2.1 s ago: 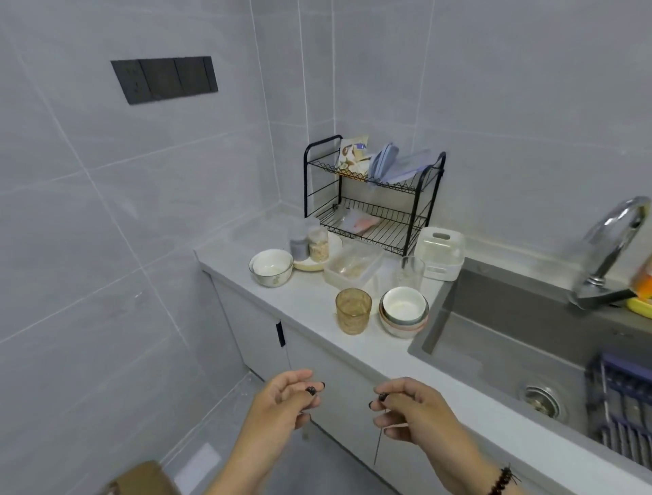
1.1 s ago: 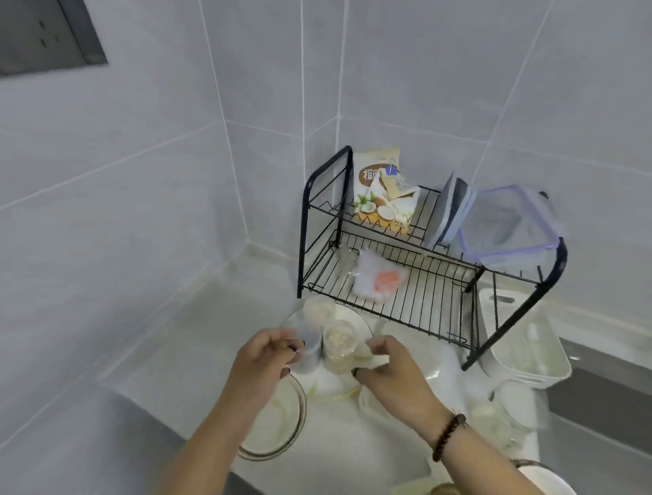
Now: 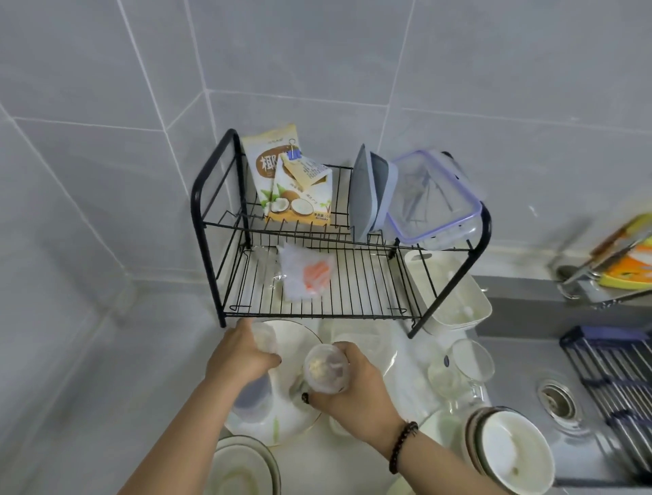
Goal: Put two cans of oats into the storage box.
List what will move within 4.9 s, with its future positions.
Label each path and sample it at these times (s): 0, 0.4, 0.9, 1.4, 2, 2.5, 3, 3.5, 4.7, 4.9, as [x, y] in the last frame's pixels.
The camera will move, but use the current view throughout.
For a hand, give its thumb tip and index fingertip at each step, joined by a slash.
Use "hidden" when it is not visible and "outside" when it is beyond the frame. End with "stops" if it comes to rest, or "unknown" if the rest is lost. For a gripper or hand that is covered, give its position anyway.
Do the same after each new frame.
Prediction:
clear lidded jar of oats: [262, 342] [269, 322] [485, 387] outside outside hidden hidden hidden hidden hidden
clear lidded jar of oats: [322, 374] [365, 367] [615, 438] outside hidden hidden hidden hidden hidden hidden
left hand: [280, 358]/[254, 330] [294, 330]/[249, 302] [535, 411]/[477, 359] outside unknown
right hand: [305, 394]/[324, 350] [355, 386]/[376, 350] outside/[642, 409] outside unknown

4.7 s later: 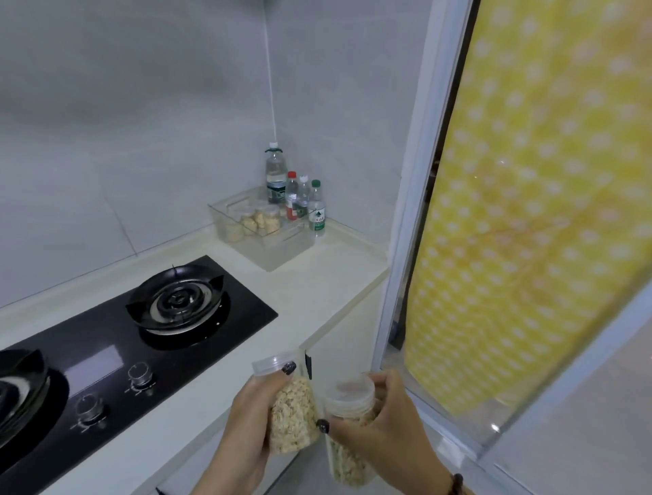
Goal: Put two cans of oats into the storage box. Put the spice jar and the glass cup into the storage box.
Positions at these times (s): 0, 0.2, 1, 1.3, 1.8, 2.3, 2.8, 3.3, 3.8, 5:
clear lidded jar of oats: [287, 404] [293, 328] [263, 219] [265, 201] [253, 196] [249, 218] [246, 225] [246, 223] [250, 209] hidden
clear lidded jar of oats: [350, 429] [344, 346] [302, 234] [295, 200] [274, 200] [262, 212] [258, 221] [258, 220] [262, 210] hidden
left hand: [296, 373]/[304, 372] [300, 301]/[303, 306] [268, 201]/[265, 211] [274, 189]/[259, 196] [265, 197]/[246, 191] [257, 220]/[242, 213] [249, 229]/[236, 221] [242, 227]/[234, 217] [247, 208]/[242, 204] [72, 490]/[52, 474]
right hand: [320, 430]/[356, 385] [320, 338]/[351, 301] [294, 235]/[303, 224] [291, 200]/[293, 192] [269, 204]/[271, 192] [259, 218]/[259, 209] [259, 230]/[256, 216] [262, 230]/[259, 216] [261, 206]/[261, 203] [114, 450]/[50, 467]

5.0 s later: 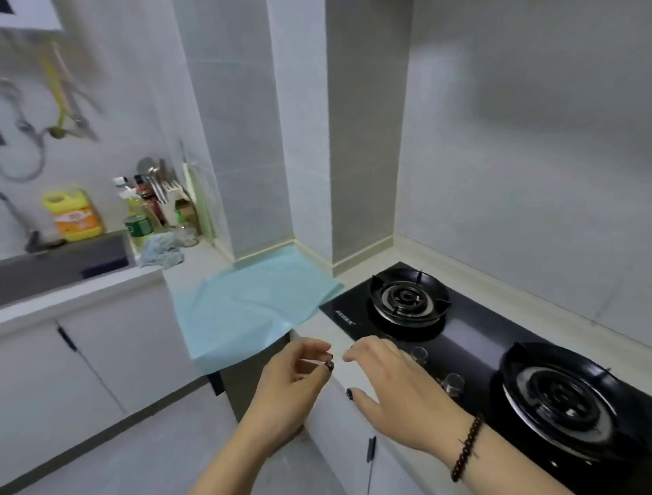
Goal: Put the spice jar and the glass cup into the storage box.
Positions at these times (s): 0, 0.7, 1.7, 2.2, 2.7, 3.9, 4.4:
left hand: [326, 365]/[333, 349] [25, 406]/[23, 390] outside outside outside outside outside
right hand: [345, 381]/[336, 346] [85, 371]/[77, 354] outside outside outside outside outside

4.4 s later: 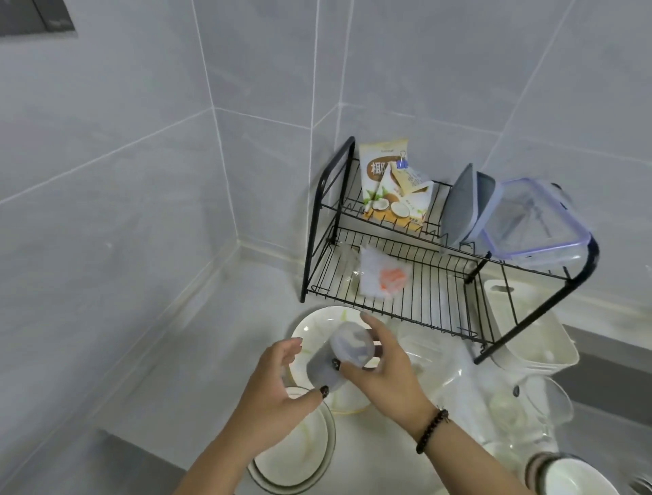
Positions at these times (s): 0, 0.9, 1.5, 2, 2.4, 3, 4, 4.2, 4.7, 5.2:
spice jar with dark contents: [340, 357] [406, 393] [393, 392] [356, 399] [364, 396] [340, 398] [363, 401] [360, 395] [356, 384] [376, 389]
amber glass cup: outside outside outside [410, 487] [422, 488] stops
left hand: [325, 393]/[306, 343] [455, 442]/[424, 397] [448, 435]/[415, 389] [402, 439]/[380, 402] [418, 436]/[385, 390] [387, 436]/[355, 387] [414, 440]/[381, 398] [406, 432]/[381, 391] [404, 420]/[373, 378] [423, 426]/[399, 385]
right hand: [337, 366]/[358, 315] [518, 429]/[531, 394] outside/[449, 486] outside/[395, 433] [468, 423]/[474, 397] [470, 419]/[466, 404] [453, 444]/[463, 419] [477, 414]/[482, 401] [478, 417]/[473, 413] [493, 414]/[498, 415]

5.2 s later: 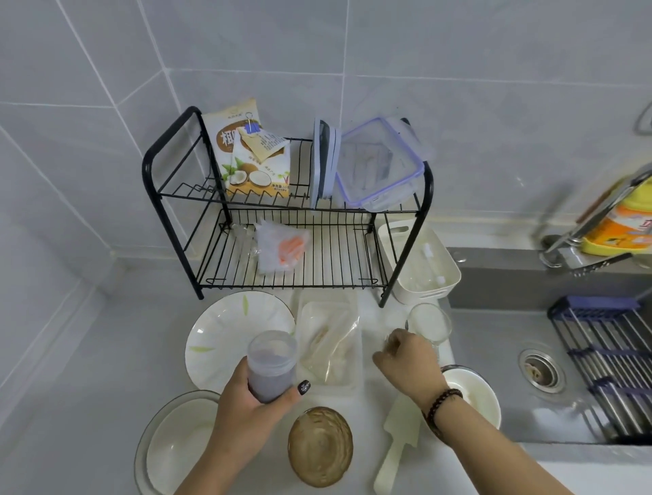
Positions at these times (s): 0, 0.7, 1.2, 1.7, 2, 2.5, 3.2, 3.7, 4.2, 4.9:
spice jar with dark contents: [272, 367] [285, 383] [261, 388] [245, 392] [248, 430] [312, 460] [401, 457] outside outside hidden
amber glass cup: [320, 446] [320, 446] [320, 446] [309, 448] [322, 447] [421, 443] outside outside hidden hidden
thin clear straw: hidden [431, 352] [346, 375] hidden hidden hidden hidden hidden hidden hidden
left hand: [307, 392]/[282, 359] [315, 415]/[294, 380] [296, 416]/[270, 381] [282, 417]/[257, 388] [290, 452]/[257, 423] [358, 481]/[324, 441] outside/[415, 459] outside unknown
right hand: [383, 354]/[387, 354] [454, 323]/[453, 326] [400, 323]/[395, 313] [292, 492]/[305, 388] [305, 485]/[318, 392] [399, 492]/[410, 384] outside outside unknown

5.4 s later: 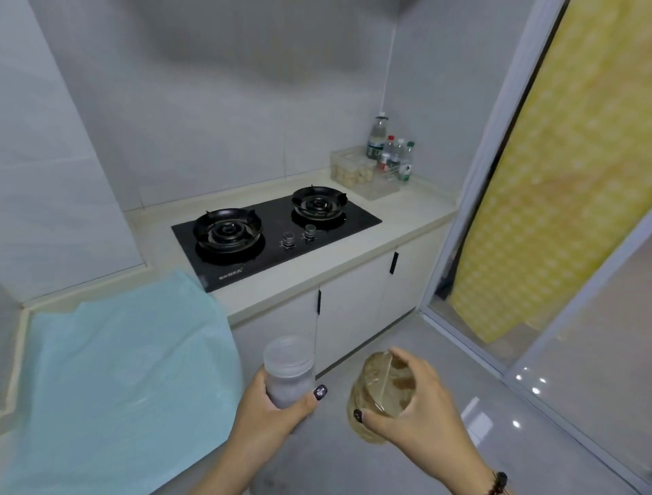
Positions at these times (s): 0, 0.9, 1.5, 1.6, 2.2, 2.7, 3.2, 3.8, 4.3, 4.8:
spice jar with dark contents: [289, 376] [411, 230] [396, 180] [393, 172] [390, 147] [379, 157] [378, 166] [381, 164] stops
amber glass cup: [382, 394] [470, 232] [439, 181] [437, 174] [419, 147] [410, 140] [405, 141] [403, 145] [383, 154] [369, 171]
thin clear straw: [385, 378] [471, 224] [439, 173] [435, 167] [419, 143] [409, 138] [403, 139] [402, 142] [382, 151] hidden
left hand: [322, 394]/[297, 367] [417, 222]/[402, 224] [397, 173]/[394, 182] [395, 164]/[390, 175] [394, 146]/[385, 148] [388, 159]/[373, 162] [386, 170]/[372, 169] [381, 170]/[374, 165] [357, 168]/[352, 158] [356, 168]/[349, 158]
right hand: [358, 417]/[383, 344] [457, 238]/[468, 210] [431, 186]/[442, 168] [427, 178]/[438, 162] [415, 149]/[416, 139] [408, 145]/[406, 135] [402, 146]/[402, 136] [401, 150]/[400, 140] [383, 160]/[376, 147] [373, 177]/[361, 166]

